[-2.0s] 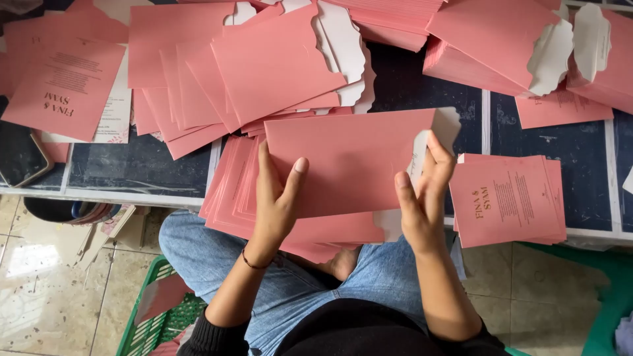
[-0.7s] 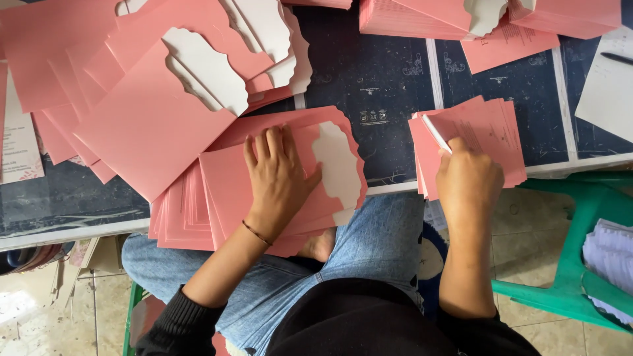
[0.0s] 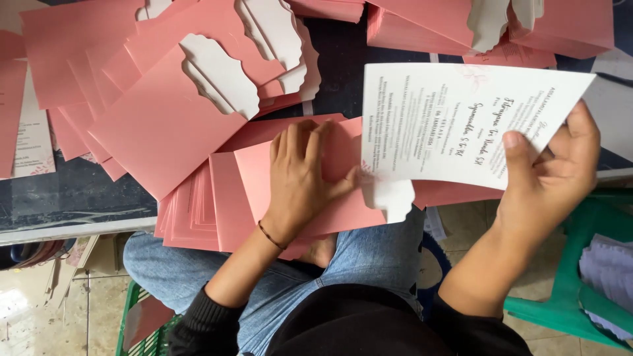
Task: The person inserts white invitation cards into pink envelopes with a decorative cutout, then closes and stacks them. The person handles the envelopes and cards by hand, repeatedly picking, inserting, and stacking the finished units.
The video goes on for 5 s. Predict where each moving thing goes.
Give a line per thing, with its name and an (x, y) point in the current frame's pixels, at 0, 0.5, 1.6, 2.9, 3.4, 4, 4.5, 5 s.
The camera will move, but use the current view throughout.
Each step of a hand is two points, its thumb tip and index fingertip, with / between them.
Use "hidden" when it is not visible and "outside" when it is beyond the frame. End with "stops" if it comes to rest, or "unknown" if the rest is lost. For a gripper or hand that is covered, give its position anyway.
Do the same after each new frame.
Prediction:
pink envelope with scalloped flap: (318, 178) (291, 156) (283, 172) (275, 178) (270, 152) (172, 129) (146, 65) (169, 105)
pink and white invitation card: (465, 127) (462, 141) (417, 141) (330, 161) (295, 134) hidden hidden hidden
pink and white invitation card: hidden hidden hidden (394, 145) (394, 145) (407, 132) (433, 125) (442, 120)
left hand: (361, 166)/(327, 120) (357, 142)/(322, 93) (336, 155)/(293, 105) (325, 158)/(272, 111) (219, 175)/(170, 151) (120, 173)/(90, 173) (76, 69)/(41, 47) (332, 171)/(300, 124)
right hand: (508, 133)/(570, 101) (500, 153)/(568, 109) (460, 143)/(502, 83) (354, 160)/(368, 109) (315, 144)/(321, 102) (372, 169)/(396, 120) (418, 168)/(420, 152) (431, 157)/(434, 154)

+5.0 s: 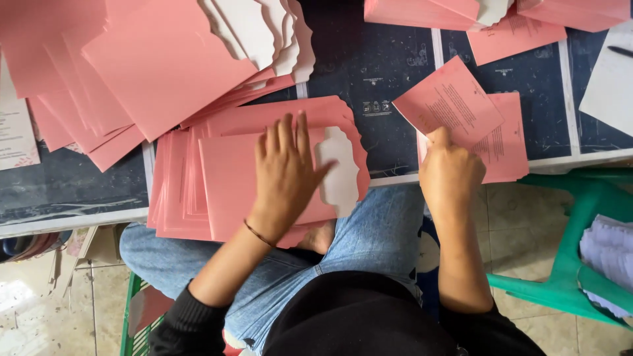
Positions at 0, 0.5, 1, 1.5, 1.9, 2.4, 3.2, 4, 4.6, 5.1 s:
pink envelope with scalloped flap: (176, 61) (176, 61) (176, 61) (134, 69) (157, 42) (152, 56) (156, 66) (225, 91) hidden hidden
stack of filled pink envelopes: (163, 64) (163, 64) (163, 64) (142, 54) (150, 40) (147, 51) (146, 47) (198, 47) (231, 54) (233, 60)
pink envelope with scalloped flap: (279, 181) (264, 180) (216, 208) stops
left hand: (333, 162)/(301, 112) (304, 154)/(283, 115) (151, 141)/(53, 134) (113, 90)/outside (153, 72)/(69, 55) (58, 71)/(13, 84) (59, 72)/(1, 79) (171, 145)/outside (189, 135)/(126, 42) (187, 102)/(139, 43)
right hand: (435, 148)/(438, 144) (407, 148)/(428, 145) (352, 109)/(372, 74) (257, 16)/(277, 15) (239, 0)/(257, 8) (223, 38)/(240, 32) (240, 54)/(234, 10) (307, 67)/(311, 28) (321, 82)/(322, 13) (322, 80)/outside

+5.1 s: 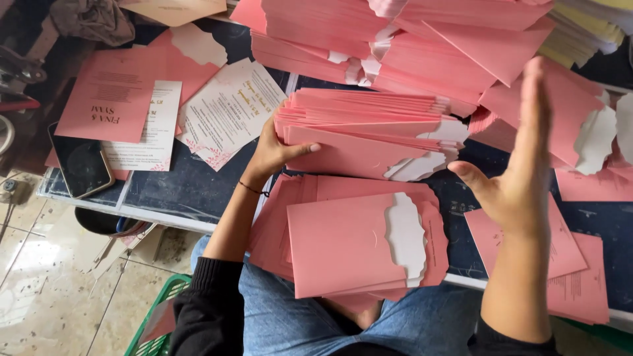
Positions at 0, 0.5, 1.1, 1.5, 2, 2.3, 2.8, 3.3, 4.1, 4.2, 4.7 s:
pink and white invitation card: (529, 237) (529, 237) (529, 237) (529, 237) (529, 237) (529, 237) (529, 237) (529, 237) (519, 233) (516, 233) (552, 231)
stack of filled pink envelopes: (368, 132) (365, 123) (355, 129) (375, 116) (373, 127) (461, 125) outside outside (624, 154) stops
pink envelope with scalloped flap: (356, 244) (356, 244) (356, 244) (356, 244) (356, 244) (356, 244) (356, 244) (351, 219) (340, 220) stops
left hand: (317, 148)/(305, 103) (311, 163)/(292, 92) (318, 154)/(277, 87) (332, 150)/(309, 95) (321, 154)/(313, 126) (358, 140)/(343, 113) (486, 164)/(519, 132) (393, 215)/(366, 163) (379, 222)/(353, 183) (381, 222)/(350, 184) (374, 202)/(355, 186)
right hand: (444, 162)/(532, 78) (401, 183)/(457, 108) (383, 174)/(416, 107) (412, 136)/(437, 111) (406, 158)/(421, 140) (493, 177)/(503, 141) (528, 222)/(550, 207) outside (468, 244)/(507, 231) (460, 258)/(503, 238) (547, 261)/(545, 255)

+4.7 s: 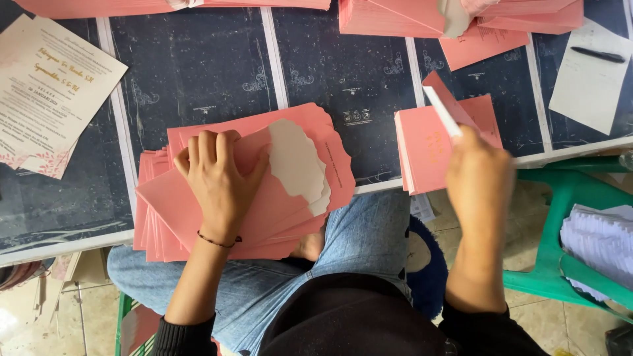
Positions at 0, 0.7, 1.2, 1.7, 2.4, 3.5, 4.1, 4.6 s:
pink and white invitation card: (455, 117) (408, 98) (357, 153) (299, 168) hidden hidden hidden hidden
pink envelope with scalloped flap: (232, 186) (244, 181) (244, 182) (262, 179) (186, 90) (182, 76) stops
pink and white invitation card: (445, 146) (445, 146) (445, 146) (445, 146) (446, 138) (385, 118) (374, 138) (326, 154)
pink envelope with scalloped flap: hidden hidden hidden hidden (263, 191) (250, 181) (230, 184) (248, 181)
left hand: (271, 147)/(237, 140) (278, 144)/(264, 122) (291, 146)/(270, 122) (312, 146)/(283, 113) (110, 124)/(97, 97) (289, 159)/(265, 120) (286, 156)/(246, 115) (302, 156)/(270, 117)
right hand: (460, 143)/(457, 137) (458, 118)/(516, 71) (416, 151)/(445, 106) (348, 170)/(359, 126) (409, 158)/(448, 117) (423, 135)/(468, 83) (413, 156)/(446, 99) (350, 169)/(364, 118)

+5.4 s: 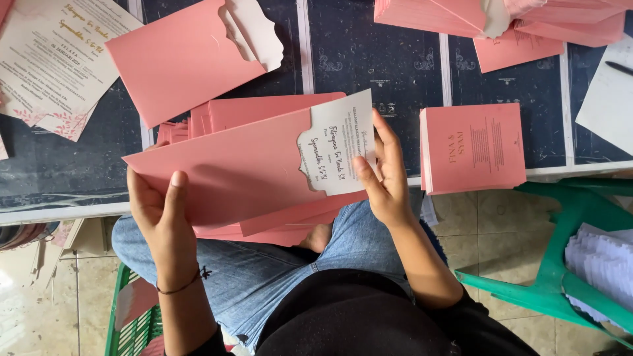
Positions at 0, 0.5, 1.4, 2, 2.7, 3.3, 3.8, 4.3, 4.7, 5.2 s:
pink and white invitation card: (326, 145) (348, 143) hidden hidden hidden hidden hidden hidden hidden hidden
pink envelope with scalloped flap: (247, 166) (288, 157) (199, 64) stops
pink and white invitation card: (473, 147) (473, 147) (463, 141) (451, 105) (394, 100) (373, 137) (377, 139) (326, 147) (339, 146) (346, 133)
pink envelope with scalloped flap: hidden hidden (289, 180) (282, 193) (256, 166) (252, 172) (245, 168) (246, 173) (260, 162) (254, 157)
left hand: (181, 179)/(157, 152) (244, 167)/(200, 134) (224, 111)/(176, 66) (271, 170)/(255, 145) (297, 154)/(253, 116) (290, 149)/(270, 111) (290, 147)/(275, 105) (288, 153)/(280, 109) (203, 165)/(159, 144) (210, 170)/(169, 131)
right hand: (355, 162)/(373, 113) (338, 162)/(353, 115) (429, 160)/(445, 139) (505, 137)/(535, 103) (426, 118)/(477, 80) (410, 137)/(441, 101) (412, 138)/(443, 100) (353, 152)/(375, 109) (374, 146)/(398, 106) (373, 132)/(399, 86)

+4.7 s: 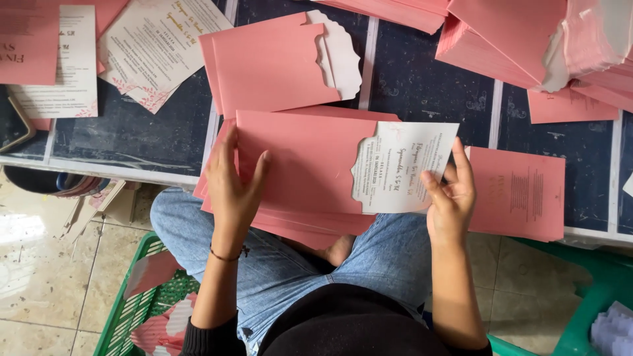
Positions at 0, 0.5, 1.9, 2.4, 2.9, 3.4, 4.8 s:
pink and white invitation card: (391, 166) (404, 154) (407, 158) (434, 152) (431, 158) (425, 162) (412, 149)
pink envelope with scalloped flap: (316, 163) (316, 157) (328, 159) (351, 145) (343, 155) (354, 164) (339, 157)
left hand: (266, 154)/(234, 126) (275, 160)/(247, 116) (291, 166)/(268, 131) unknown
right hand: (426, 174)/(458, 141) (432, 160)/(469, 122) (421, 172)/(454, 132) (444, 164)/(477, 127) (439, 171)/(469, 135) (439, 175)/(463, 138) (433, 161)/(456, 127)

